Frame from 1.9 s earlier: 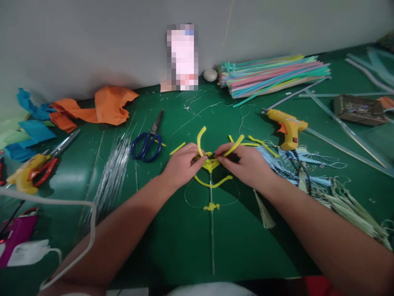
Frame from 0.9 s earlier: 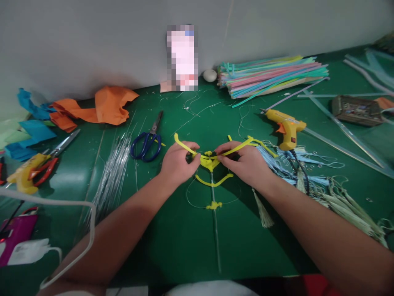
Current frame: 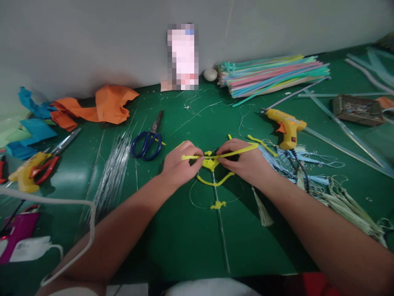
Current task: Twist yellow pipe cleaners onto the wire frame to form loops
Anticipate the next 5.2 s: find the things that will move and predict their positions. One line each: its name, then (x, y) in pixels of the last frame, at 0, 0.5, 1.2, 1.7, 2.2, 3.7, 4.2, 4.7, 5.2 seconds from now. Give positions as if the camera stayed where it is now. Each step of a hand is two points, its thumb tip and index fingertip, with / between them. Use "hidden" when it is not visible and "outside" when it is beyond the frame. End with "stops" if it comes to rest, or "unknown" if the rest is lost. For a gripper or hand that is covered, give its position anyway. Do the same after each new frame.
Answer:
left hand: (203, 156)/(203, 158) (203, 155)/(202, 159) (197, 148)/(203, 147) (197, 148)/(203, 145) (200, 151)/(203, 147) (204, 158)/(206, 153) (202, 158)/(207, 155) (204, 166)/(209, 163) (199, 161)/(208, 158)
right hand: (221, 158)/(218, 158) (226, 161)/(224, 160) (225, 157)/(225, 156) (224, 150)/(224, 143) (225, 146)/(223, 146) (224, 154)/(220, 156) (226, 157)/(217, 155) (222, 161)/(215, 159) (226, 159)/(220, 161)

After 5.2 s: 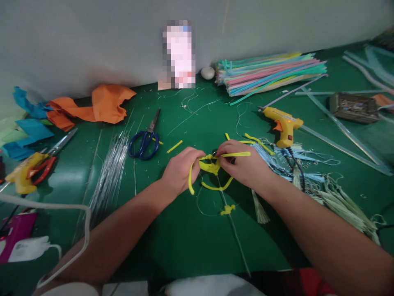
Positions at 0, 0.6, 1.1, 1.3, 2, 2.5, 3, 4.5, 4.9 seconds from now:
left hand: (197, 160)/(205, 157) (199, 167)/(209, 162) (210, 175)/(211, 166) (209, 175)/(208, 171) (202, 173)/(214, 174) (208, 175)/(211, 178) (206, 167)/(205, 167) (202, 158)/(201, 162) (204, 161)/(203, 160)
right hand: (223, 157)/(217, 160) (219, 164)/(215, 164) (222, 168)/(220, 168) (222, 168)/(222, 168) (223, 165)/(221, 165) (223, 166)/(221, 165) (222, 167)/(217, 168) (216, 162)/(212, 163) (212, 160)/(211, 165)

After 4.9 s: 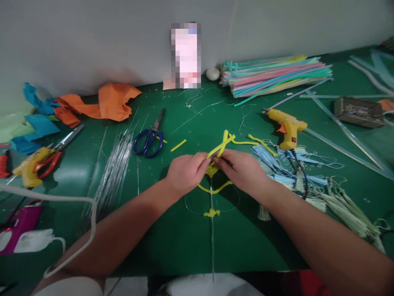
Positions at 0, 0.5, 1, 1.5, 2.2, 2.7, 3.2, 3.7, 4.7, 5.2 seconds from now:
left hand: (208, 160)/(206, 159) (207, 158)/(205, 159) (206, 157)/(206, 158) (210, 162)/(216, 152) (212, 162)/(214, 156) (211, 163)/(208, 166) (206, 162)/(205, 169) (204, 164)/(205, 167) (206, 174)/(204, 174) (205, 170)/(202, 171)
right hand: (216, 159)/(214, 164) (215, 159)/(215, 165) (215, 161)/(218, 169) (216, 163)/(217, 170) (216, 166)/(214, 173) (215, 164)/(211, 161) (226, 146)/(225, 150) (216, 165)/(211, 164) (215, 171)/(210, 173) (219, 172)/(216, 173)

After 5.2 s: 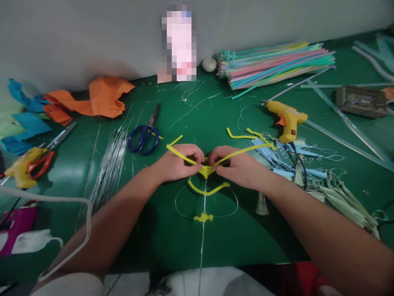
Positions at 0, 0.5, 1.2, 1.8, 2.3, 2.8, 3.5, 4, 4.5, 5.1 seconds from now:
wire frame with yellow pipe cleaners: (206, 172) (206, 171) (206, 174) (206, 170) (208, 161) (209, 163) stops
left hand: (202, 166)/(199, 167) (200, 164)/(197, 165) (205, 171)/(206, 170) (204, 164)/(204, 166) (204, 153)/(199, 152) (206, 154)/(201, 154) (205, 156)/(199, 135) (207, 160)/(206, 154) (210, 161)/(208, 162) (209, 157)/(202, 150)
right hand: (217, 167)/(213, 169) (219, 169)/(217, 171) (215, 167)/(211, 168) (215, 165)/(213, 166) (218, 153)/(217, 146) (210, 154)/(210, 154) (204, 164)/(208, 166) (208, 143)/(209, 163) (207, 153)/(206, 160) (211, 149)/(211, 161)

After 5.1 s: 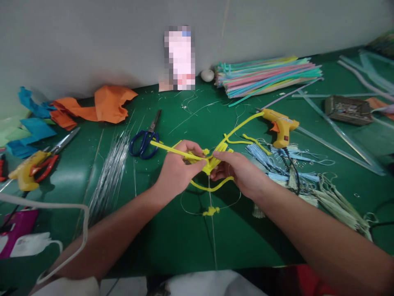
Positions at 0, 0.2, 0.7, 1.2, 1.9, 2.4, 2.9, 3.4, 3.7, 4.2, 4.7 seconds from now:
wire frame with yellow pipe cleaners: (209, 169) (206, 166) (206, 164) (205, 164) (205, 165) (205, 165) (204, 166) (205, 166) (205, 166) (202, 163) (205, 168)
left hand: (207, 161)/(201, 155) (205, 159)/(197, 140) (205, 156)/(205, 158) (205, 156)/(201, 152) (206, 155)/(202, 157) (207, 156)/(202, 157) (207, 157)/(202, 159) (208, 157)/(202, 159) (208, 158)/(201, 159) (204, 153)/(200, 154) (209, 160)/(204, 158)
right hand: (209, 153)/(209, 165) (209, 152)/(213, 161) (212, 151)/(210, 155) (211, 152)/(211, 157) (209, 154)/(210, 157) (209, 154)/(210, 154) (210, 154)/(210, 155) (210, 155)/(210, 155) (209, 155)/(210, 156) (212, 156)/(215, 136) (223, 144)/(220, 143)

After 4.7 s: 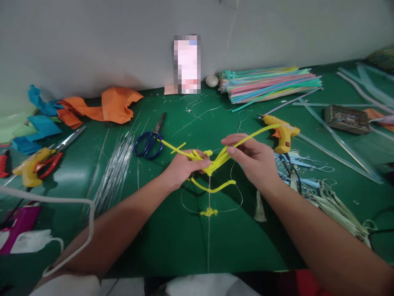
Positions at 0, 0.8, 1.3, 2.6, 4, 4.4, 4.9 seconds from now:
right hand: (227, 147)/(224, 146) (227, 145)/(231, 153) (225, 146)/(225, 148) (220, 154)/(225, 153) (214, 160)/(214, 162) stops

